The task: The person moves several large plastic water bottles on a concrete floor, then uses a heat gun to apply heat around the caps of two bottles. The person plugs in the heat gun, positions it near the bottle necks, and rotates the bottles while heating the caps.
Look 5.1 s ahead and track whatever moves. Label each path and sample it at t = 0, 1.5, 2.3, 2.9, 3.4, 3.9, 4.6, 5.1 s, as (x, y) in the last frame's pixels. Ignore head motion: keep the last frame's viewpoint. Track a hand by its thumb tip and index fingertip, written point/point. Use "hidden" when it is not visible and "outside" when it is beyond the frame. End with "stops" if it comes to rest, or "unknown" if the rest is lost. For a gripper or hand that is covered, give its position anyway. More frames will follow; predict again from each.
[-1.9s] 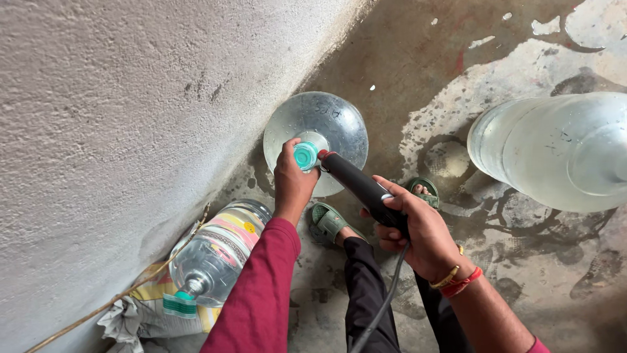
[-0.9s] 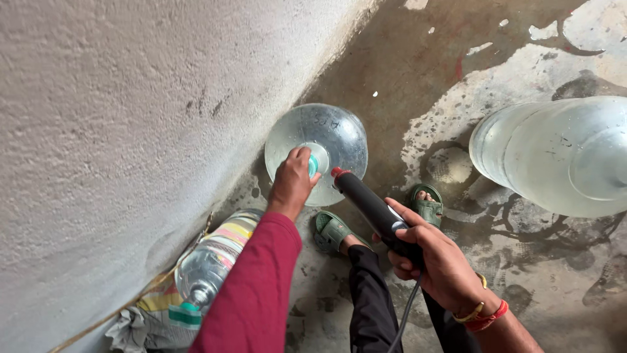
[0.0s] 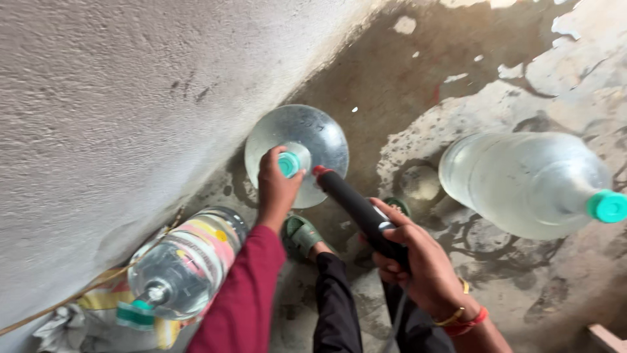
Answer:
black corded heat gun with red tip: (361, 212) (335, 200) (341, 202) (342, 197) (341, 201) (355, 214) (351, 207) (340, 202)
left hand: (303, 169)/(284, 146) (294, 160)/(290, 150) (295, 160)/(287, 149) (283, 153)/(281, 149) (303, 159)/(278, 151) (303, 170)/(288, 152) (305, 170)/(279, 146) (297, 179)/(281, 149)
right hand: (392, 231)/(372, 198) (362, 219)/(348, 188) (367, 217)/(354, 190) (368, 207)/(352, 186) (361, 214)/(350, 192) (376, 236)/(367, 207) (381, 224)/(365, 197) (370, 218)/(355, 191)

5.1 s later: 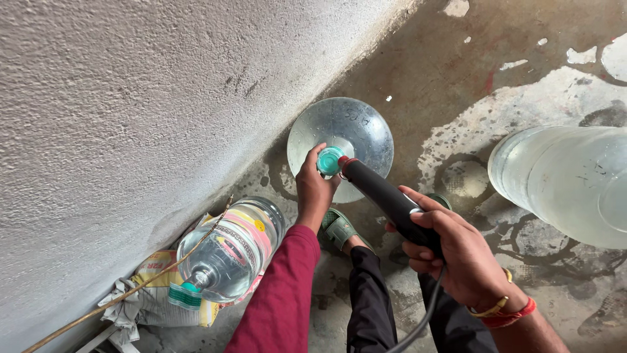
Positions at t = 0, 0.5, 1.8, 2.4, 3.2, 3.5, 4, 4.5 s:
black corded heat gun with red tip: (388, 200) (361, 192) (414, 212) (408, 206) (397, 190) (395, 191) (391, 190) (383, 171)
left hand: (338, 173)/(323, 143) (326, 177)/(317, 153) (350, 158)/(328, 140) (338, 169)/(336, 148) (335, 160)/(323, 146) (333, 162)/(322, 150) (333, 164)/(322, 151) (338, 165)/(323, 145)
right hand: (421, 218)/(403, 189) (383, 210)/(375, 180) (442, 236)/(426, 200) (442, 224)/(417, 194) (429, 202)/(406, 178) (423, 203)/(402, 179) (418, 197)/(400, 180) (415, 171)/(392, 159)

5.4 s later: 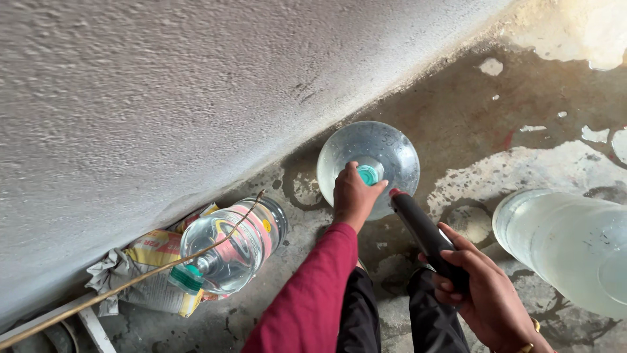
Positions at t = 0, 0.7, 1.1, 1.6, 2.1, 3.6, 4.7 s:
black corded heat gun with red tip: (427, 236) (435, 215) (434, 205) (432, 197) (429, 201) outside hidden
large clear water bottle with teal cap: (368, 168) (367, 168) (367, 168) (368, 169) (367, 169) outside outside
left hand: (384, 182)/(358, 165) (365, 189)/(369, 163) (375, 187)/(355, 162) (374, 195)/(363, 163) (365, 193)/(370, 166) unknown
right hand: (448, 251)/(437, 224) (470, 227)/(442, 205) (472, 214)/(443, 194) (466, 202)/(439, 186) (458, 203)/(435, 192) outside unknown

